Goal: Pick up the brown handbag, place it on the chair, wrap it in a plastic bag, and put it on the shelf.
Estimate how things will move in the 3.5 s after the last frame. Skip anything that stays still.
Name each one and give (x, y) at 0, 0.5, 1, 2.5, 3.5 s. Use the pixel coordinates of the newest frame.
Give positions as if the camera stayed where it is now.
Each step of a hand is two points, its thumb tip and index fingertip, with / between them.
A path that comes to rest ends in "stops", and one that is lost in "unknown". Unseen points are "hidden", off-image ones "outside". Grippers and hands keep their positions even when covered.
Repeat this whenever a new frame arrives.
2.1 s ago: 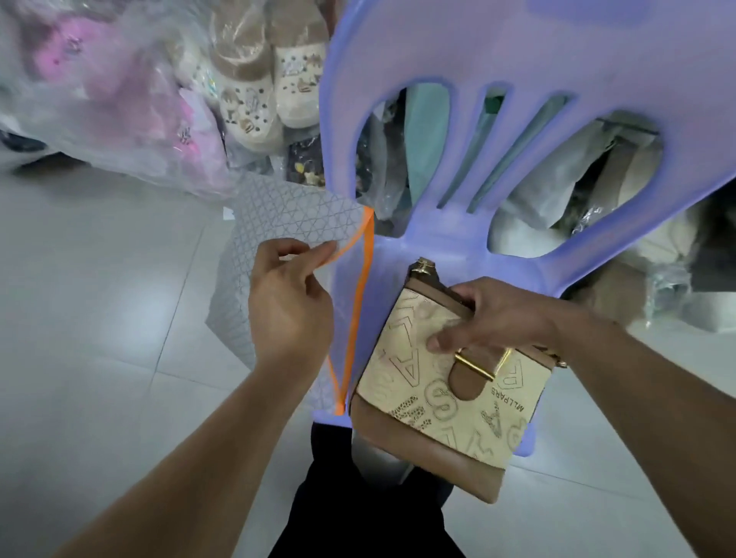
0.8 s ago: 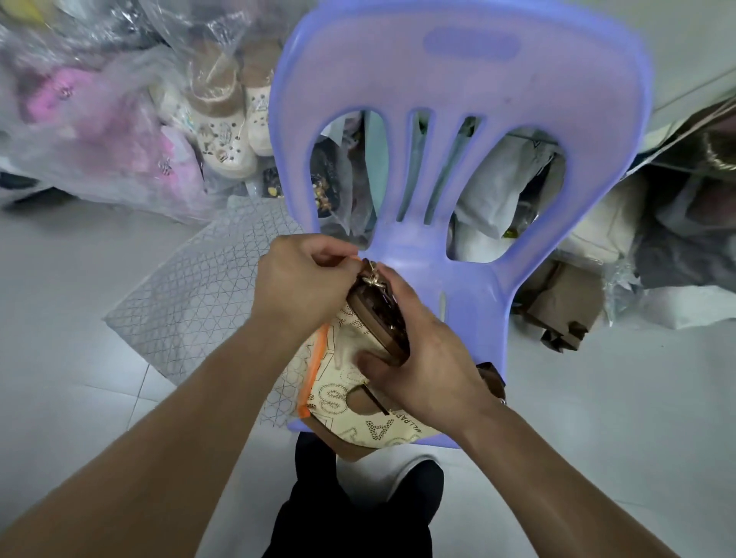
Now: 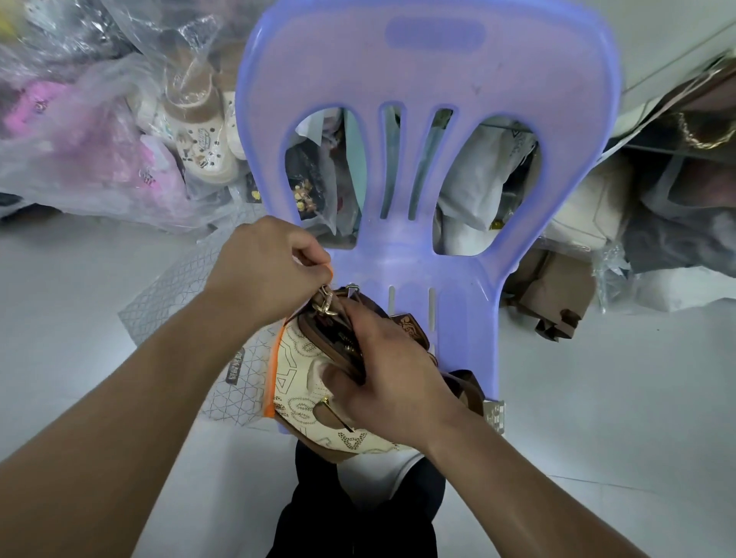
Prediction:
brown and cream handbag: (324, 380) (299, 405) (319, 371) (364, 350) (357, 306)
patterned plastic bag with orange zipper: (224, 322) (220, 358) (224, 323) (213, 259) (213, 244)
left hand: (324, 266)/(328, 265) (312, 284)/(292, 282) (306, 263)/(315, 263) (335, 281)/(314, 252) (345, 316)/(325, 304)
right hand: (322, 369)/(327, 299) (302, 408)/(290, 341) (311, 338)/(316, 300) (362, 296)/(383, 278) (427, 285)/(402, 269)

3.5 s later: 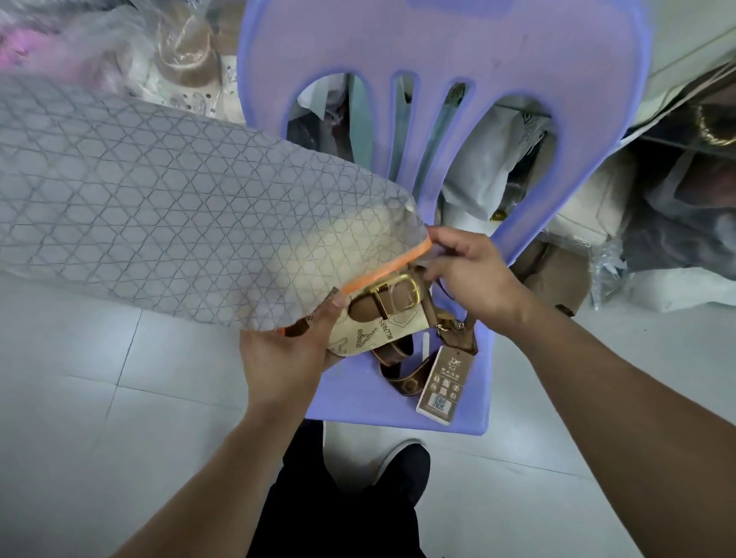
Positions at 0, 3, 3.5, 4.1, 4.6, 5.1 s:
brown and cream handbag: (357, 288) (374, 312) (379, 308) (378, 304) (378, 303) (380, 291)
patterned plastic bag with orange zipper: (207, 213) (289, 226) (279, 237) (305, 220) (307, 221) (311, 220)
left hand: (343, 297)/(323, 283) (333, 340)/(309, 286) (348, 351)/(332, 321) (353, 353)/(337, 301) (346, 356)/(328, 305) (356, 344)/(336, 305)
right hand: (429, 270)/(405, 252) (468, 259)/(433, 256) (420, 300)/(458, 246) (418, 354)/(443, 272) (407, 347)/(438, 292) (451, 236)/(423, 237)

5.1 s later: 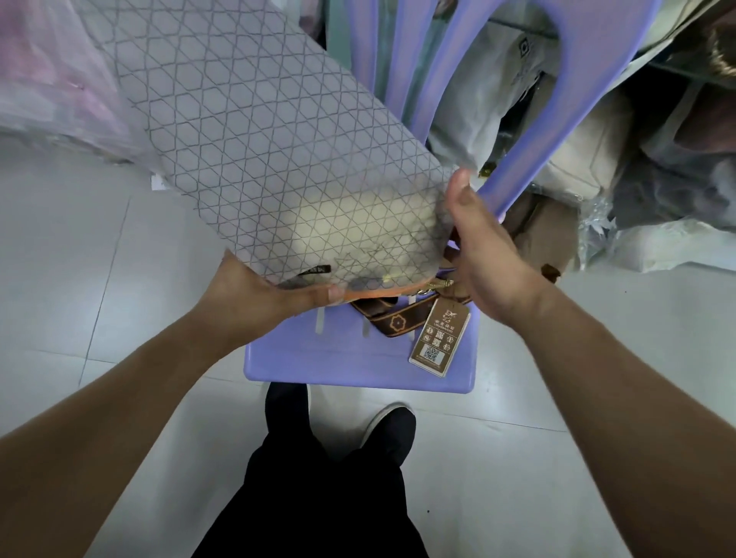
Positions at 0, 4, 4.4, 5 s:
brown and cream handbag: (362, 239) (359, 272) (350, 268) (365, 236)
patterned plastic bag with orange zipper: (282, 155) (348, 192) (340, 216) (352, 208)
left hand: (337, 298)/(315, 258) (235, 236)/(267, 221) (260, 281)/(268, 269) (271, 206)/(312, 227)
right hand: (442, 170)/(410, 180) (460, 260)/(443, 256) (422, 250)/(427, 268) (443, 230)/(419, 218)

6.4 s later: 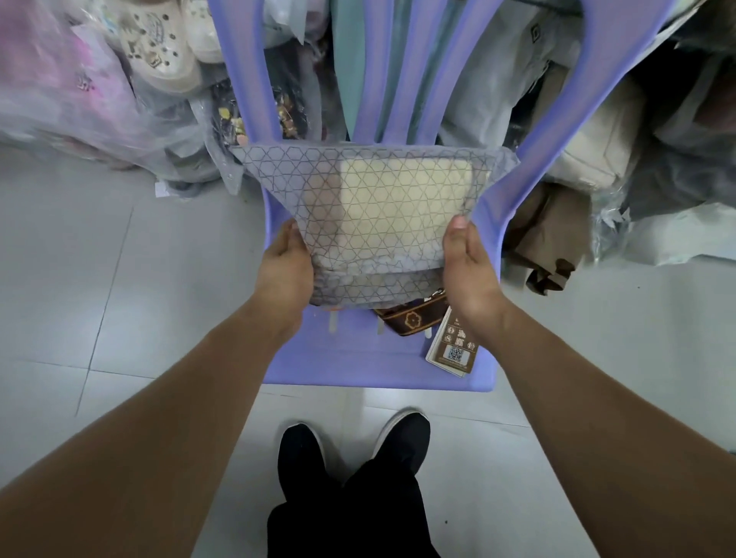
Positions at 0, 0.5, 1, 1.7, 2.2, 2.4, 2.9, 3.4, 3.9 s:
brown and cream handbag: (391, 219) (381, 240) (389, 208) (389, 171) (382, 190) (384, 182) (383, 174) (402, 158) (406, 159)
patterned plastic bag with orange zipper: (377, 219) (379, 213) (378, 190) (390, 144) (385, 157) (385, 157) (385, 157) (388, 128) (396, 121)
left hand: (295, 226)/(311, 219) (253, 151)/(290, 208) (296, 143)/(293, 169) (331, 193)/(317, 245) (359, 258)/(377, 230) (359, 253)/(367, 227) (361, 238)/(370, 220) (368, 277)/(375, 262) (382, 231)/(380, 244)
right hand: (459, 213)/(439, 221) (465, 176)/(469, 203) (507, 163)/(466, 216) (468, 194)/(463, 177) (526, 195)/(444, 240) (508, 188)/(425, 223) (363, 283)/(375, 244) (402, 183)/(401, 160) (395, 174)/(428, 195)

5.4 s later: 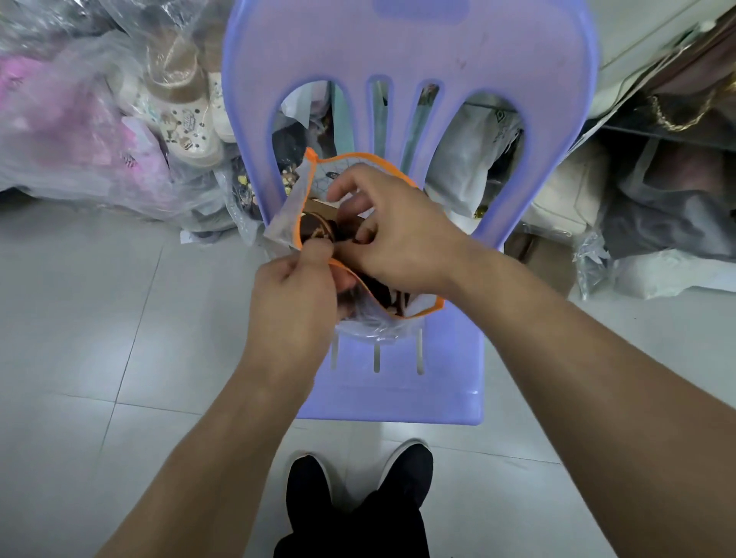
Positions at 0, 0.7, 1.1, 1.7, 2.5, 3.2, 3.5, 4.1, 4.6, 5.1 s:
brown and cream handbag: (345, 236) (382, 245) (385, 251) (402, 232) (403, 210) (373, 219) (348, 214) (381, 210) (325, 220) (368, 193)
patterned plastic bag with orange zipper: (351, 247) (385, 243) (390, 239) (419, 218) (413, 180) (377, 197) (336, 167) (366, 175) (333, 183) (357, 158)
left hand: (326, 248)/(345, 283) (335, 254)/(349, 279) (335, 227)/(282, 215) (292, 136)/(328, 111) (285, 171)/(257, 79) (224, 158)/(205, 115) (250, 134)/(239, 119) (199, 145)/(199, 117) (194, 126)/(195, 107) (173, 119)/(157, 106)
right hand: (329, 244)/(328, 207) (452, 273)/(437, 252) (479, 259)/(454, 209) (574, 189)/(567, 161) (619, 141)/(615, 105) (551, 171)/(551, 142) (452, 134)/(449, 51) (198, 122)/(215, 124) (287, 98)/(285, 101) (540, 60)/(542, 55)

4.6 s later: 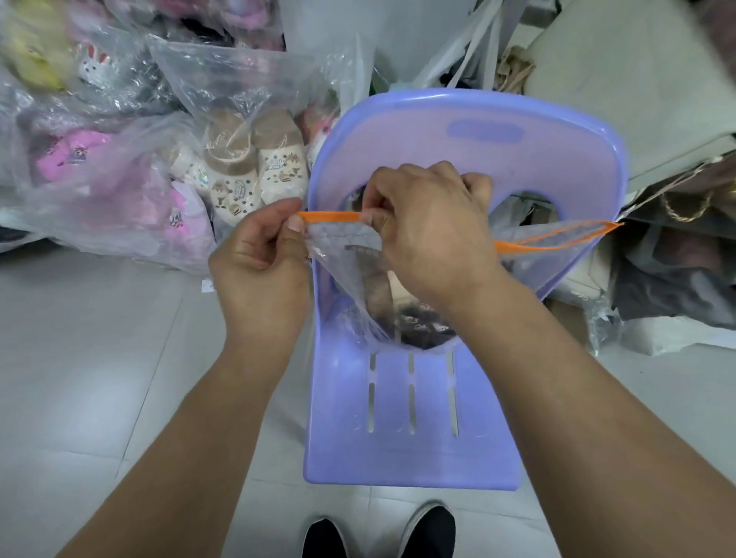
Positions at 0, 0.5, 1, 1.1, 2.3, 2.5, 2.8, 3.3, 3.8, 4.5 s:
brown and cream handbag: (403, 305) (443, 283) (433, 281) (427, 276) (622, 346) outside hidden hidden hidden outside
patterned plastic bag with orange zipper: (425, 282) (439, 261) (427, 262) (421, 253) (567, 285) outside hidden hidden hidden outside
left hand: (293, 223)/(295, 208) (276, 217)/(267, 208) (432, 331)/(335, 282) (422, 319)/(338, 273) (508, 314)/(508, 340) outside/(694, 306) unknown
right hand: (376, 203)/(373, 204) (590, 183)/(588, 177) (565, 263)/(576, 256) (554, 300)/(556, 297) (690, 384)/(710, 364) outside unknown

